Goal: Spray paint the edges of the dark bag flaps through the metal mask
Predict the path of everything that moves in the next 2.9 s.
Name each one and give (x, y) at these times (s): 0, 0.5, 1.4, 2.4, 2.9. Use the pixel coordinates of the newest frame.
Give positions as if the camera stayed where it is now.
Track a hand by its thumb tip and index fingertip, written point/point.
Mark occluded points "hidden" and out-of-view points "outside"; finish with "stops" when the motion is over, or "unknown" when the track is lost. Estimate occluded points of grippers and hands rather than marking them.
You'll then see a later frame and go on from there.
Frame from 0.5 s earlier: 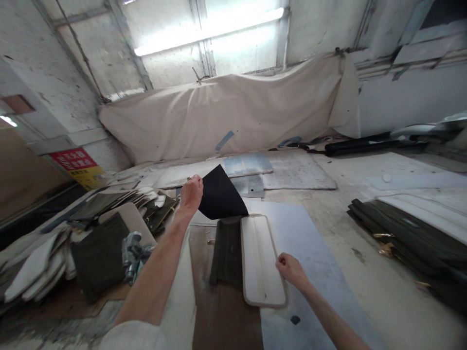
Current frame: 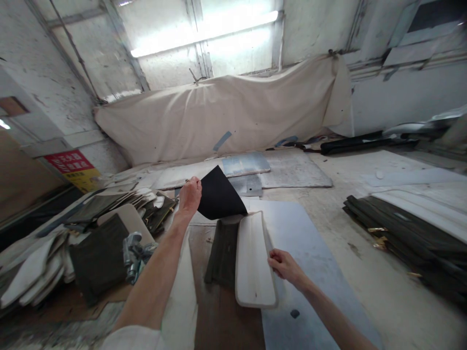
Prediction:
black mask sheet with white overspray: (220, 195) (217, 198) (217, 198) (213, 208) (229, 264)
left hand: (199, 181)/(200, 183) (195, 184)/(197, 186) (195, 186)/(197, 189) (188, 210)/(192, 209) (224, 312)/(227, 312)
right hand: (268, 258)/(270, 262) (272, 254)/(275, 260) (270, 257)/(274, 260) (261, 251)/(264, 255) (256, 251)/(252, 249)

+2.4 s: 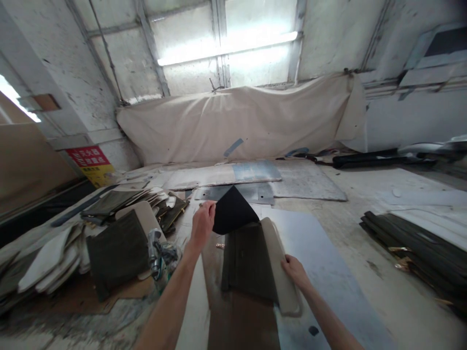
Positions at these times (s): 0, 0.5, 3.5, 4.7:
dark olive bag with white-lined flap: (263, 264) (272, 266) (269, 259) hidden
black mask sheet with white overspray: (233, 211) (247, 269) (242, 265) (242, 265)
spray gun with green hose: (163, 261) (163, 261) (333, 304) (275, 271)
left hand: (214, 210)/(216, 210) (245, 319)/(248, 319) (278, 303)/(276, 273) unknown
right hand: (279, 259)/(282, 264) (274, 259)/(270, 257) (328, 315)/(322, 300) (268, 269)/(269, 271)

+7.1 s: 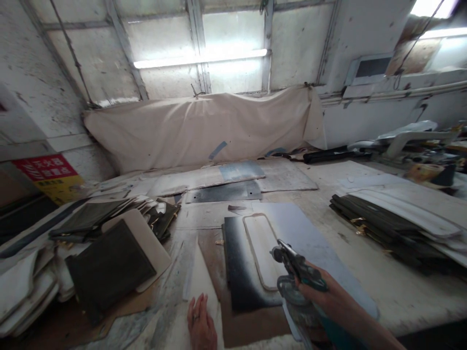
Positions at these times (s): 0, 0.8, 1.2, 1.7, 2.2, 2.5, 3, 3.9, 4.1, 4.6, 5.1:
spray gun with green hose: (301, 279) (329, 302) (324, 321) (340, 334) outside outside outside outside outside outside outside
left hand: (204, 313)/(206, 296) (204, 318)/(204, 302) (204, 321)/(203, 303) (204, 323)/(204, 303) stops
right hand: (299, 282)/(299, 286) (326, 306)/(326, 309) (323, 327)/(322, 330) (335, 338)/(332, 334) outside outside outside outside outside outside outside

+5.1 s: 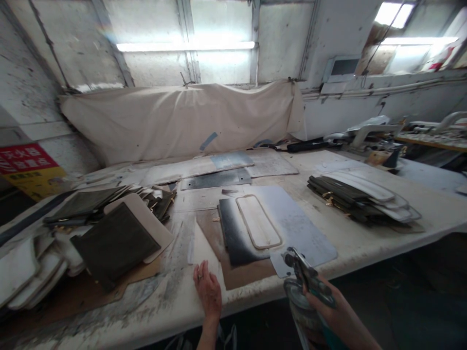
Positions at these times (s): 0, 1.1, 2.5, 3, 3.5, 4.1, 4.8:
spray gun with green hose: (306, 285) (321, 271) (279, 196) (267, 196) (268, 203) (288, 226) (280, 204)
right hand: (304, 291)/(301, 285) (319, 273)/(319, 275) (272, 186)/(274, 189) (259, 187)/(261, 189) (260, 194)/(263, 196) (287, 226)/(287, 226) (268, 193)/(271, 194)

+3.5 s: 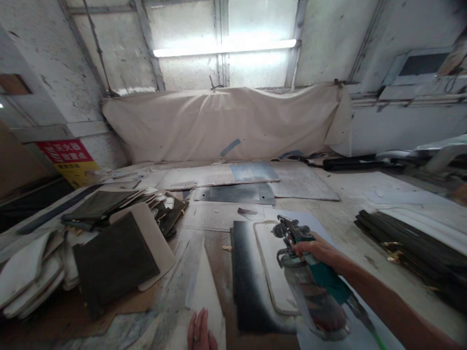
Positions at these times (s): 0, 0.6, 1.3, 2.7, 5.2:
spray gun with green hose: (308, 264) (350, 333) (328, 272) outside (178, 293)
left hand: (205, 332)/(207, 313) (208, 338)/(206, 315) (208, 340)/(206, 317) (207, 343)/(207, 318) unknown
right hand: (296, 249)/(300, 254) (354, 343)/(351, 341) (312, 252)/(316, 255) outside outside/(298, 329)

